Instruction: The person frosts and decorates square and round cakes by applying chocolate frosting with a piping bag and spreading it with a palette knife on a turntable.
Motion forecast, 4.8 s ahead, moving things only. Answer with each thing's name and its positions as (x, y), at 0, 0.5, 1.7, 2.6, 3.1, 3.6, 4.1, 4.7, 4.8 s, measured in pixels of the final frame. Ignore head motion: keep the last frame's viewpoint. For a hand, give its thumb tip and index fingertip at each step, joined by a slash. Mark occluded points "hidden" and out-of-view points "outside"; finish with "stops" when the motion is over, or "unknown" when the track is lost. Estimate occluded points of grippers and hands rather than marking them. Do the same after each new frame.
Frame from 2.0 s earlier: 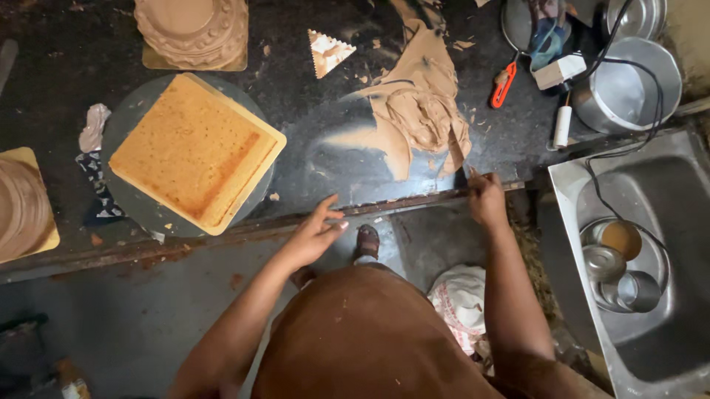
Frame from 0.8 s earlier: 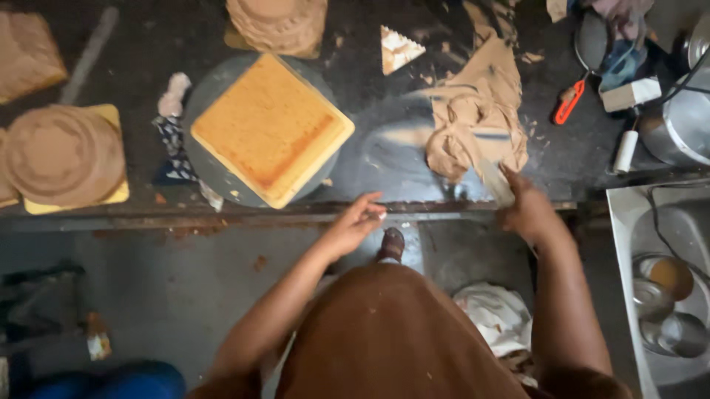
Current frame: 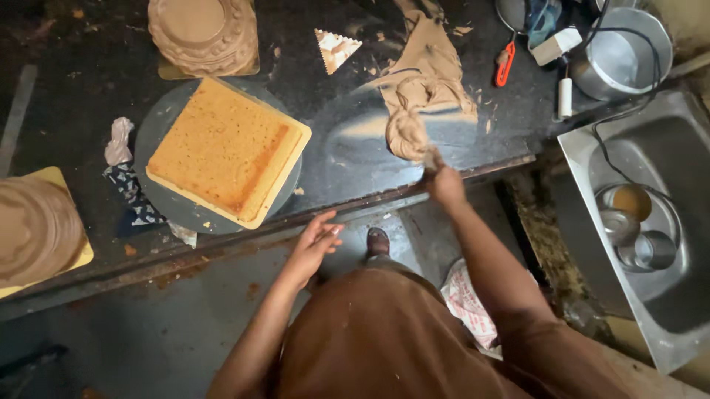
palette knife: (428, 155) (430, 159) (412, 155) (257, 143) (305, 140) (411, 181) (294, 101) (295, 149) (295, 150)
square sponge cake on gold board: (226, 151) (226, 151) (226, 151) (226, 151) (226, 151) (226, 151) (226, 151) (259, 153) (259, 152)
round gray turntable: (219, 155) (219, 155) (219, 155) (219, 155) (219, 155) (219, 155) (219, 155) (249, 157) (250, 157)
left hand: (335, 229)/(334, 212) (360, 209)/(358, 192) (361, 206)/(360, 193) (233, 231)/(235, 222) (305, 209)/(319, 218) (334, 223)/(329, 224) (343, 190)/(338, 189) (244, 230)/(236, 218) (245, 232)/(236, 218)
right hand: (434, 181)/(437, 149) (452, 187)/(441, 167) (425, 178)/(425, 152) (297, 156)/(288, 147) (308, 182)/(303, 180) (505, 80)/(504, 77) (317, 148)/(313, 130) (333, 172)/(329, 165) (332, 173)/(327, 166)

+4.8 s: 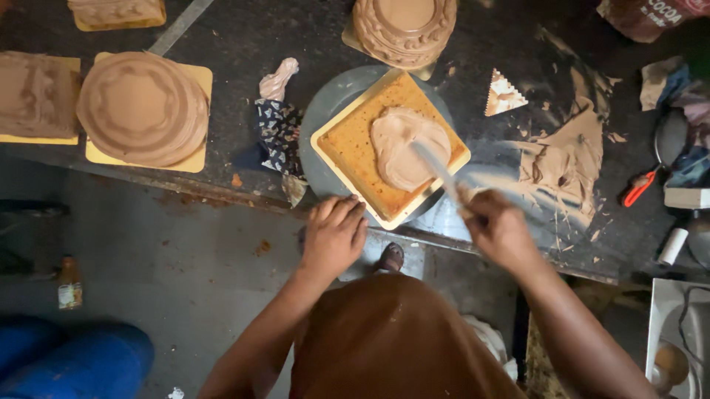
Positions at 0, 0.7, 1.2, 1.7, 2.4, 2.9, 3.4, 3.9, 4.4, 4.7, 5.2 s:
palette knife: (444, 177) (449, 167) (405, 164) (409, 151) (426, 153) (388, 191) (428, 188) (403, 191) (424, 159) (433, 176) (444, 157)
square sponge cake on gold board: (389, 147) (376, 129) (370, 132) (369, 133) (360, 139) (361, 140) (362, 149) (366, 147) stops
round gray turntable: (378, 146) (367, 139) (369, 144) (371, 147) (371, 141) (370, 141) (371, 141) (365, 137) (367, 140) (364, 137) (360, 142)
left hand: (364, 221)/(363, 204) (340, 208)/(338, 199) (367, 224)/(364, 204) (378, 232)/(373, 211) (347, 228)/(346, 207) (370, 236)/(367, 211) (323, 228)/(320, 215) (362, 243)/(362, 221) (375, 247)/(378, 224) (346, 228)/(345, 214) (358, 237)/(357, 213)
right hand: (465, 218)/(464, 208) (470, 208)/(475, 195) (428, 195)/(430, 184) (434, 189)/(429, 180) (439, 197)/(440, 186) (421, 211)/(418, 199) (446, 233)/(447, 214) (437, 224)/(433, 207) (452, 198)/(449, 188) (457, 213)/(458, 189) (454, 202)/(458, 190)

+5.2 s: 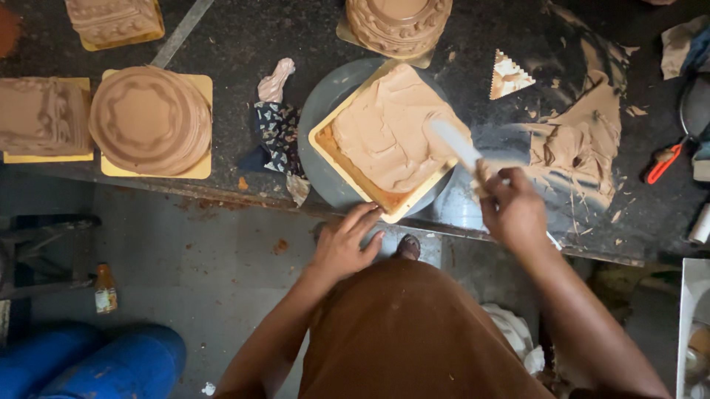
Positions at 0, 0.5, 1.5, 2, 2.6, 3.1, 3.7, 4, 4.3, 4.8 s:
palette knife: (466, 153) (433, 177) (430, 174) (446, 151) (428, 184) (452, 161) (457, 149) (451, 177) (438, 172) (478, 141)
square sponge cake on gold board: (389, 141) (396, 136) (393, 134) (386, 132) (378, 130) (372, 141) (373, 147) (380, 148) (384, 148) (392, 146)
left hand: (379, 234)/(378, 211) (399, 242)/(402, 211) (377, 223)/(377, 203) (394, 237)/(395, 212) (341, 215)/(337, 207) (362, 231)/(362, 214) (369, 244)/(375, 228) (310, 221)/(317, 211) (359, 233)/(362, 213) (373, 243)/(380, 233)
right hand: (477, 199)/(480, 186) (468, 211)/(466, 198) (455, 206)/(459, 196) (458, 194)/(458, 179) (458, 222)/(458, 209) (464, 205)/(465, 192) (470, 197)/(469, 182) (469, 221)/(473, 206) (458, 217)/(460, 203) (485, 191)/(486, 173)

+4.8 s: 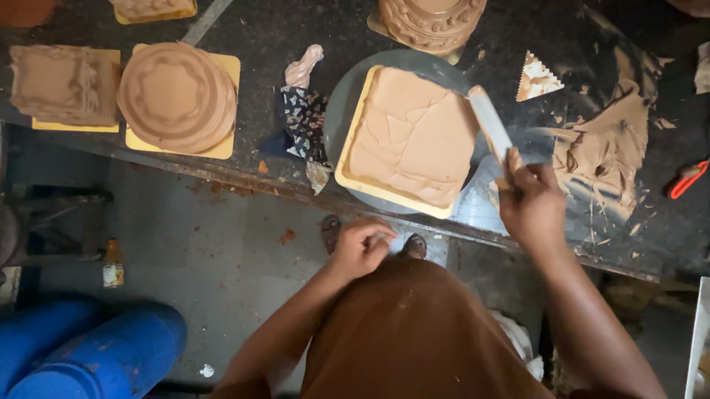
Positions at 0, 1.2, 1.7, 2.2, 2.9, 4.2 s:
palette knife: (498, 137) (497, 142) (470, 140) (444, 144) (468, 149) (567, 137)
square sponge cake on gold board: (408, 141) (418, 125) (412, 124) (409, 123) (398, 125) (407, 131)
left hand: (386, 239)/(394, 229) (371, 209)/(376, 191) (371, 207)/(371, 180) (390, 222)/(392, 193) (346, 196)/(341, 171) (453, 249)/(452, 216)
right hand: (504, 189)/(506, 171) (508, 185)/(514, 170) (480, 185)/(486, 175) (464, 184)/(463, 174) (479, 194)/(486, 180) (534, 187)/(538, 180)

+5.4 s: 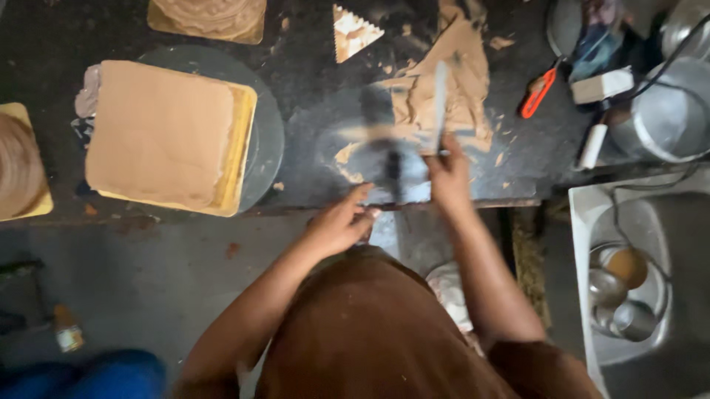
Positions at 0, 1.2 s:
palette knife: (439, 116) (455, 135)
left hand: (374, 218)/(366, 189) (377, 199)/(377, 182)
right hand: (421, 153)/(427, 136) (480, 151)/(478, 146)

